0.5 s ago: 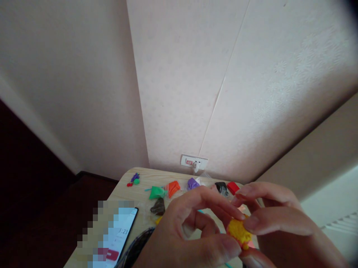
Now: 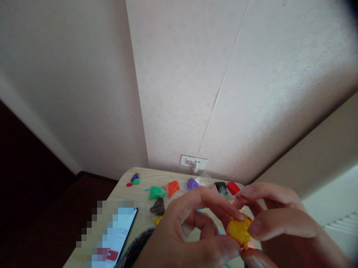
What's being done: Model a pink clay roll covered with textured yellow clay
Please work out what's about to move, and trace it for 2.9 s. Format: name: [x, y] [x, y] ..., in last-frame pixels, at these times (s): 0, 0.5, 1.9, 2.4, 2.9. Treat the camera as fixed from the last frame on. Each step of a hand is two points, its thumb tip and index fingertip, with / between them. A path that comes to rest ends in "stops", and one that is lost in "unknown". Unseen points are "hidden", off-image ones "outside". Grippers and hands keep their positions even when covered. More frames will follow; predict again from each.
pink clay roll with textured yellow covering: [240, 231] [239, 227] [236, 225] [237, 226] [218, 208]
left hand: [249, 244]/[238, 228] [244, 242]/[243, 226] [241, 244]/[237, 225] [242, 244]/[241, 224] [209, 207]/[218, 200]
right hand: [233, 242]/[240, 235] [238, 235]/[246, 246] unknown

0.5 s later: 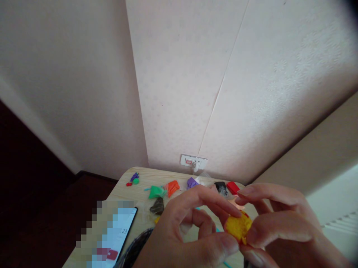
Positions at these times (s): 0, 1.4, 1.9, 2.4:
pink clay roll with textured yellow covering: [239, 227] [236, 224] [237, 225] [218, 207]
left hand: [244, 241]/[242, 226] [241, 243]/[237, 224] [242, 243]/[241, 223] [209, 207]/[217, 200]

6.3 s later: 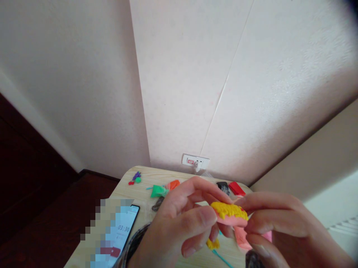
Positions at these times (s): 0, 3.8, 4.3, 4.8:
pink clay roll with textured yellow covering: [229, 214] [241, 239] [239, 238] [236, 234]
left hand: [220, 204]/[228, 207] outside/[246, 218] outside/[248, 222] outside/[241, 210]

